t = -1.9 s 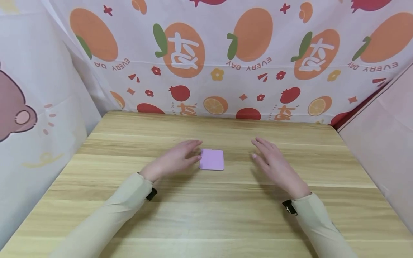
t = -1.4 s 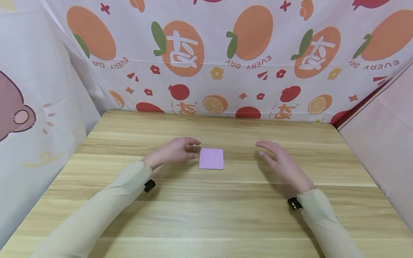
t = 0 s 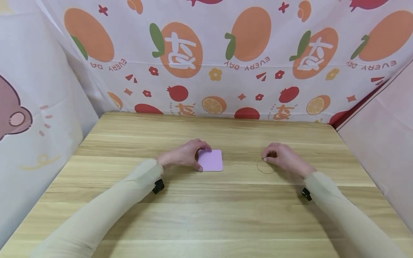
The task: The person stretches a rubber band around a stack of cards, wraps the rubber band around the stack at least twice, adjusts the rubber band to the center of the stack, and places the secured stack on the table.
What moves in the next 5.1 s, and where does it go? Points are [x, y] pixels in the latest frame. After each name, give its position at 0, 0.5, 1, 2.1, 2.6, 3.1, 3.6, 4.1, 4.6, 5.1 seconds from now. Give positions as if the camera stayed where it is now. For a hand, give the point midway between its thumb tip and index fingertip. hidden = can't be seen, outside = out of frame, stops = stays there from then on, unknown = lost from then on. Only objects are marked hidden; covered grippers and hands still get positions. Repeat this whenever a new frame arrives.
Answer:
stack of pink square cards: [210, 161] [210, 159] [209, 159] [208, 157] [207, 154] [205, 149] [206, 150] [210, 146] [214, 149] [218, 152]
thin tan rubber band: [265, 166] [265, 166] [264, 167] [263, 162] [261, 152] [252, 150] [249, 145] [242, 142] [234, 143] [233, 146]
left hand: [196, 161] [195, 160] [194, 157] [192, 151] [191, 147] [189, 143] [189, 143] [193, 139] [198, 142] [202, 145]
right hand: [253, 160] [254, 161] [253, 161] [253, 153] [245, 149] [239, 147] [236, 142] [230, 139] [223, 141] [218, 145]

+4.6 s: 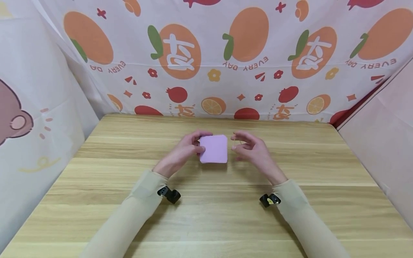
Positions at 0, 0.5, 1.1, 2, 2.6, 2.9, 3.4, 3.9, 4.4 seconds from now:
stack of pink square cards: [214, 149] [217, 153] [221, 152] [221, 150] [213, 140] [214, 139] [205, 134] [205, 135] [208, 137]
thin tan rubber band: [234, 143] [232, 146] [233, 146] [230, 145] [224, 141] [223, 143] [214, 143] [215, 139] [220, 141]
left hand: [197, 142] [202, 145] [203, 150] [202, 152] [195, 144] [195, 142] [188, 137] [188, 139] [191, 140]
right hand: [222, 141] [218, 145] [221, 145] [219, 148] [216, 155] [210, 164] [202, 175] [204, 151] [214, 142]

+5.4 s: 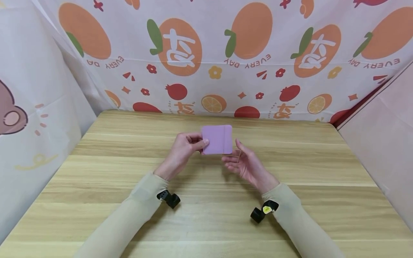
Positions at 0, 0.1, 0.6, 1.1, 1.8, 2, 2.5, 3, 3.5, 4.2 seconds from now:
stack of pink square cards: [217, 140] [220, 143] [223, 152] [219, 143] [211, 143] [215, 145] [219, 149] [223, 155] [224, 155] [226, 159]
thin tan rubber band: [226, 144] [227, 147] [231, 154] [228, 144] [217, 143] [222, 145] [226, 149] [230, 156] [230, 156] [232, 159]
left hand: [198, 142] [199, 146] [201, 153] [199, 145] [194, 144] [196, 146] [200, 152] [205, 158] [205, 153] [208, 157]
right hand: [219, 145] [220, 144] [218, 146] [221, 143] [229, 136] [227, 138] [226, 139] [222, 144] [222, 143] [220, 146]

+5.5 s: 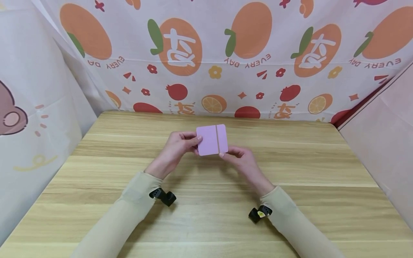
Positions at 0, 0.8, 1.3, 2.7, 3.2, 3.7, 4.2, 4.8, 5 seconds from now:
stack of pink square cards: [212, 140] [214, 140] [213, 141] [220, 158] [222, 159] [222, 163] [219, 153] [211, 139] [211, 138]
thin tan rubber band: [217, 140] [219, 139] [217, 140] [225, 158] [226, 160] [225, 164] [223, 153] [214, 139] [214, 138]
left hand: [192, 138] [194, 137] [193, 137] [203, 154] [204, 156] [205, 158] [201, 150] [192, 138] [191, 137]
right hand: [209, 153] [208, 154] [205, 156] [221, 143] [219, 147] [216, 149] [218, 142] [214, 146] [211, 150]

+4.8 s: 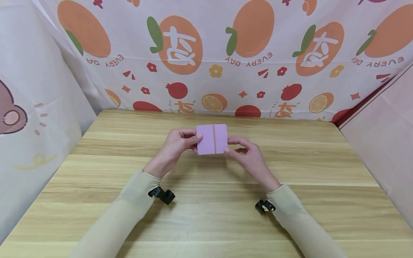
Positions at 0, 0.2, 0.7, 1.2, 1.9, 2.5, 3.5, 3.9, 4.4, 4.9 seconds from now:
stack of pink square cards: [212, 139] [212, 138] [214, 139] [216, 140] [218, 143] [216, 143] [223, 156] [225, 159] [226, 162] [219, 153]
thin tan rubber band: [214, 139] [214, 138] [216, 139] [219, 140] [219, 143] [217, 143] [225, 156] [226, 159] [226, 163] [219, 153]
left hand: [192, 137] [191, 136] [194, 137] [196, 139] [198, 140] [196, 139] [204, 154] [207, 156] [208, 159] [201, 149]
right hand: [215, 146] [212, 150] [209, 153] [208, 157] [205, 159] [206, 159] [220, 143] [218, 145] [216, 148] [215, 149]

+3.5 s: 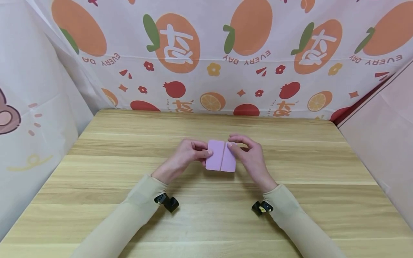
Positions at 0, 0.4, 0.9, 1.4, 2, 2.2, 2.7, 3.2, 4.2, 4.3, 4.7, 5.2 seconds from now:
left hand: [202, 153] [205, 156] [206, 159] [199, 149] [198, 148] [197, 145] [201, 157] stops
right hand: [218, 142] [216, 145] [214, 147] [213, 149] [213, 156] stops

